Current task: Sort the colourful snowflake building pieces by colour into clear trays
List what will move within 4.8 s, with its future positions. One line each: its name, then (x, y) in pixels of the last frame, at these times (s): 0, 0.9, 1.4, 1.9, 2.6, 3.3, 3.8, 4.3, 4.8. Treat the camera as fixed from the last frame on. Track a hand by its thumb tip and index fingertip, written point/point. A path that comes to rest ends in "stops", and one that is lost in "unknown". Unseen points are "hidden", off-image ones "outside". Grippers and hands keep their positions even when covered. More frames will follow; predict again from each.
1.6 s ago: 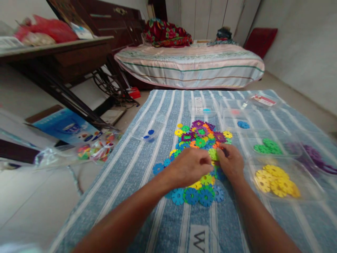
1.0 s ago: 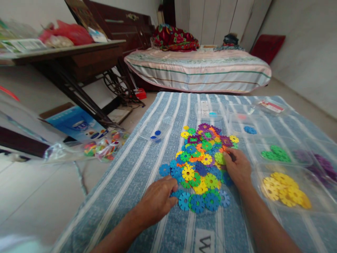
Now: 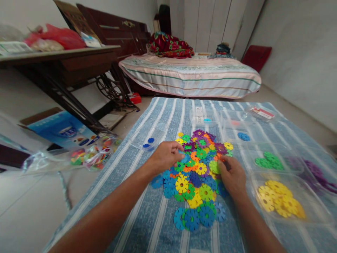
light blue snowflake piece: (182, 154) (207, 120) (207, 120) (207, 120) (207, 120) (207, 120) hidden hidden hidden
light blue snowflake piece: (169, 183) (169, 186) (172, 181) (201, 117) hidden hidden hidden hidden hidden
light blue snowflake piece: hidden hidden hidden (167, 174) (165, 175) (199, 117) hidden hidden hidden
left hand: (185, 157)/(184, 154) (165, 193)/(166, 194) (174, 186)/(171, 189) (193, 123)/(192, 122) (164, 179)/(166, 175) (197, 122)/(196, 121) (178, 155)/(175, 147) (182, 186)/(178, 165) (183, 198)/(176, 170)
right hand: (220, 162)/(220, 159) (221, 162)/(221, 160) (220, 162)/(220, 159) (220, 162)/(220, 160) (220, 163)/(220, 160) (219, 162)/(219, 159) (220, 158)/(218, 156) (221, 156)/(219, 154) (221, 155)/(219, 154)

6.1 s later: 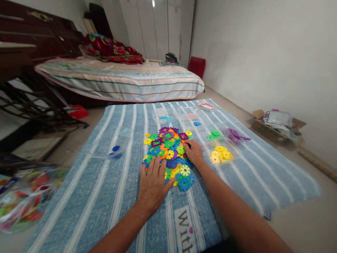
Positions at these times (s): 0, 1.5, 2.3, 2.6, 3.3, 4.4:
pile of colourful snowflake pieces: (168, 157) (171, 161) (169, 166) stops
purple snowflake piece: hidden hidden hidden hidden (179, 160) (239, 133)
left hand: (173, 177)/(166, 162) (167, 176)/(161, 164) (151, 138)/(152, 139) stops
right hand: (185, 144)/(183, 144) (179, 147)/(176, 145) (180, 147)/(175, 147) (179, 149)/(175, 148) (172, 162)/(174, 157) (239, 127)/(241, 131)

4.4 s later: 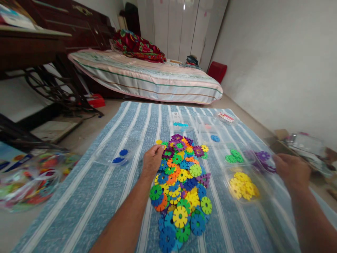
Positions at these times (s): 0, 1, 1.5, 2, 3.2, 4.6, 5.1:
purple snowflake piece: (204, 180) (220, 175) (280, 169) hidden hidden hidden hidden
dark blue snowflake piece: (190, 184) (190, 184) (190, 184) (190, 184) (192, 185) (192, 171) (127, 149)
left hand: (164, 147)/(165, 148) (165, 147)/(166, 147) (165, 147)/(165, 147) (165, 147)/(165, 147) (165, 149)/(167, 149) (191, 175)/(186, 178) (127, 149)/(123, 155)
right hand: (274, 154)/(275, 158) (221, 178)/(220, 173) (275, 156)/(280, 161) unknown

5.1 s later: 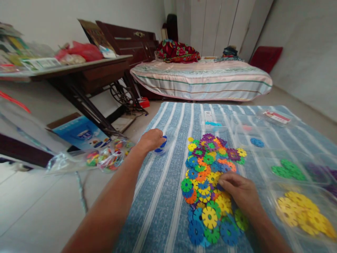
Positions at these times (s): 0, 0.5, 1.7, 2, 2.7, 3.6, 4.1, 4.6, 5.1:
left hand: (165, 140)/(161, 144) (164, 140)/(160, 141) (159, 137)/(156, 143) (156, 141)/(153, 143) (206, 188)/(203, 184) (205, 187)/(205, 177) (203, 184)/(203, 180) (202, 174)/(202, 176) (207, 171)/(203, 179)
right hand: (219, 181)/(220, 185) (219, 180)/(220, 184) (239, 169)/(235, 166) (237, 169)/(234, 167) (235, 170)/(232, 168) (234, 170)/(231, 169) (233, 170)/(231, 170) (233, 169)/(229, 168) (232, 168)/(227, 167)

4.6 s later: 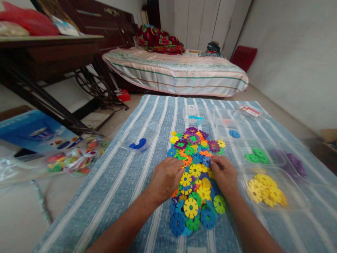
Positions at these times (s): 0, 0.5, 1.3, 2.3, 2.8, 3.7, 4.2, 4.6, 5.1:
orange snowflake piece: (183, 167) (187, 167) (228, 121) stops
yellow snowflake piece: (185, 179) (185, 179) (185, 179) (176, 173) (230, 184) hidden hidden hidden hidden
yellow snowflake piece: hidden hidden hidden (196, 169) (196, 169) (197, 169) (214, 171) (258, 185) hidden
left hand: (184, 169)/(184, 171) (188, 166)/(185, 174) (229, 104)/(225, 107) (179, 174)/(179, 172) (234, 181)/(235, 188) (195, 173)/(195, 170) (214, 169)/(211, 171) (236, 177)/(238, 179) (186, 180)/(185, 176)

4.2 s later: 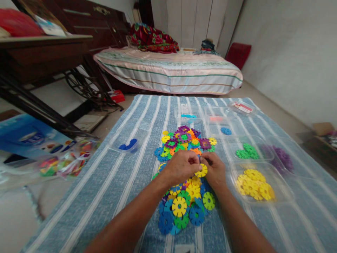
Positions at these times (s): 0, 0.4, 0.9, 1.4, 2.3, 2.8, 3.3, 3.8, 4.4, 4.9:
yellow snowflake piece: (201, 170) (243, 182) hidden hidden hidden hidden hidden hidden hidden hidden
blue snowflake piece: hidden (175, 177) (174, 176) (173, 178) (177, 171) (179, 167) (214, 131) (219, 129) stops
left hand: (201, 168)/(199, 170) (222, 175)/(225, 177) (175, 180)/(175, 176) (175, 182)/(174, 178) (176, 170)/(173, 172) (177, 165)/(176, 164) (209, 134)/(211, 131) (187, 149)/(188, 154) (174, 186)/(175, 180) (181, 178)/(177, 181)

